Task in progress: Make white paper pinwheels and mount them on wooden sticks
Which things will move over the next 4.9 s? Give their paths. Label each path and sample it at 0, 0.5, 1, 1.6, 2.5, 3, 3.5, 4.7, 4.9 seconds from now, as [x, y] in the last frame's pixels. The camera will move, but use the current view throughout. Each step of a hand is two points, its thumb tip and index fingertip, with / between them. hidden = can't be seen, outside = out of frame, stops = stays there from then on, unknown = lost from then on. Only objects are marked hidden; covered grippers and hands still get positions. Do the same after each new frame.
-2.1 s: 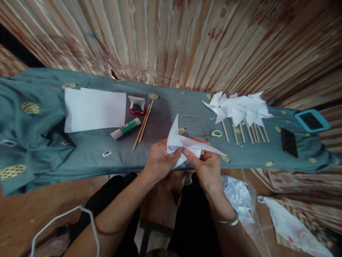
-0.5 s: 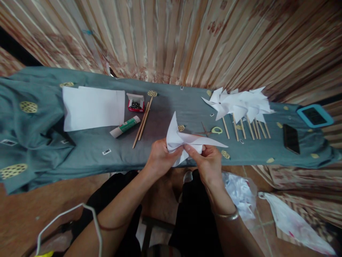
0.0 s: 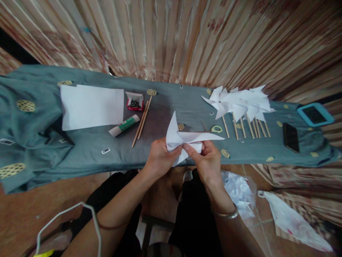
white paper pinwheel: [182, 143] [183, 143] [184, 144] [190, 141] [190, 154] [198, 154] [195, 153] [196, 155] [198, 163]
wooden stick: [145, 117] [145, 117] [145, 117] [145, 117] [145, 112] [143, 114] [143, 115] [189, 139] [184, 139]
left hand: [183, 146]/[184, 145] [184, 146]/[185, 145] [184, 150]/[186, 146] [178, 148]/[179, 138] [144, 122]/[147, 114] [140, 121]/[142, 114] [140, 122]/[141, 124] [182, 149]/[175, 157] [180, 151]/[176, 152]
right hand: [185, 145]/[190, 141] [186, 145]/[190, 138] [185, 146]/[188, 140] [192, 143]/[195, 137] [194, 155]/[194, 149] [203, 155]/[201, 149] [200, 155]/[199, 149] [203, 157]/[203, 148] [205, 163]/[205, 156]

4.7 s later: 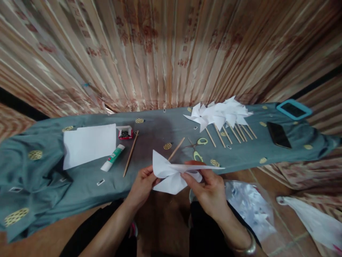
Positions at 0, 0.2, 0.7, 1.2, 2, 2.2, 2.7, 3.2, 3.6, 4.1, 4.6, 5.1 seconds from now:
white paper pinwheel: [178, 173] [179, 180] [193, 174] [194, 180] [167, 196] [165, 193] [165, 190] [167, 188] [167, 188] [174, 175] [169, 185] [172, 189]
wooden stick: [169, 159] [163, 160] [190, 163] [180, 167] [159, 174] [158, 175] [167, 175] [171, 174] stops
left hand: [166, 169]/[164, 177] [163, 171]/[162, 172] [170, 184]/[172, 181] unknown
right hand: [184, 174]/[184, 165] [186, 179]/[185, 172] [200, 176]/[199, 168] [195, 181]/[196, 170] [180, 189]/[175, 183] [183, 192]/[173, 182] [181, 194]/[178, 175] [184, 190]/[177, 175] [183, 190]/[178, 174] [183, 176]/[182, 168] [184, 182]/[176, 175] [185, 185]/[181, 179]

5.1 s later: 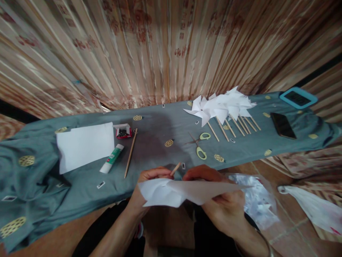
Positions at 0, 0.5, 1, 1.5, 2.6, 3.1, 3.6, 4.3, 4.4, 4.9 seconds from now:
white paper pinwheel: [177, 191] [173, 193] [174, 193] [182, 172] [167, 168] [166, 169] [166, 169] [163, 173] stops
wooden stick: [176, 175] [176, 178] [177, 178] hidden [148, 212] [149, 212] [151, 213] [151, 218] stops
right hand: [191, 186]/[187, 180] [192, 197]/[186, 182] [194, 197]/[186, 181] [187, 173]/[187, 167] [167, 171]/[170, 165] [166, 172]/[171, 169] [165, 171]/[170, 167] [161, 176]/[165, 172] stops

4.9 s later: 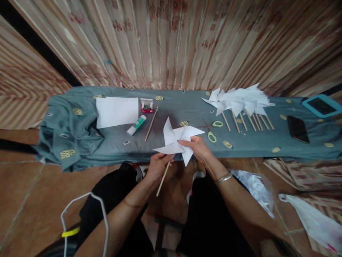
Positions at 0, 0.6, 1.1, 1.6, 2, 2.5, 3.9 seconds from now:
white paper pinwheel: [177, 141] [178, 141] [176, 144] [177, 144] [187, 139] [199, 136] [194, 145]
wooden stick: [166, 171] [167, 171] [169, 173] [169, 172] [169, 170] [173, 161] hidden
left hand: [179, 154]/[174, 155] [179, 155]/[174, 156] [179, 159]/[175, 156] [181, 158]/[175, 157] [180, 155]/[177, 153] [183, 146]/[182, 146] [186, 149]/[186, 149]
right hand: [177, 143]/[180, 143] [178, 142]/[180, 143] [176, 145]/[179, 145] [176, 145]/[180, 144] [187, 139]/[187, 139] [194, 138]/[193, 140] [192, 142]/[193, 141]

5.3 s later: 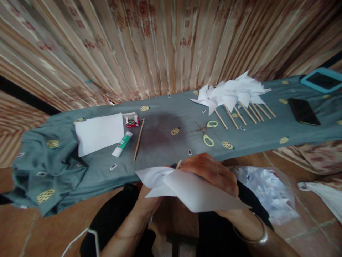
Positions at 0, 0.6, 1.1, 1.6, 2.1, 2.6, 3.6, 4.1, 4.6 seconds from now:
white paper pinwheel: [179, 183] [178, 180] [179, 182] [179, 184] [179, 161] [173, 181] [179, 182] [177, 170] [174, 158]
wooden stick: [178, 166] [179, 165] [179, 166] [179, 167] [174, 174] [168, 182] [180, 164] [175, 179] [170, 192]
left hand: [173, 178]/[168, 175] [174, 178]/[167, 176] [174, 178]/[167, 177] [176, 180]/[170, 179] [178, 177]/[176, 173] [175, 180]/[169, 167] [179, 182]/[169, 176] [179, 180]/[172, 178] [179, 174]/[176, 174]
right hand: [185, 186]/[181, 168] [184, 179]/[180, 172] [183, 184]/[180, 168] [183, 185]/[182, 168] [181, 162]/[179, 159] [183, 181]/[179, 171] [190, 177]/[184, 170] [188, 169]/[184, 166] [175, 157]/[176, 159]

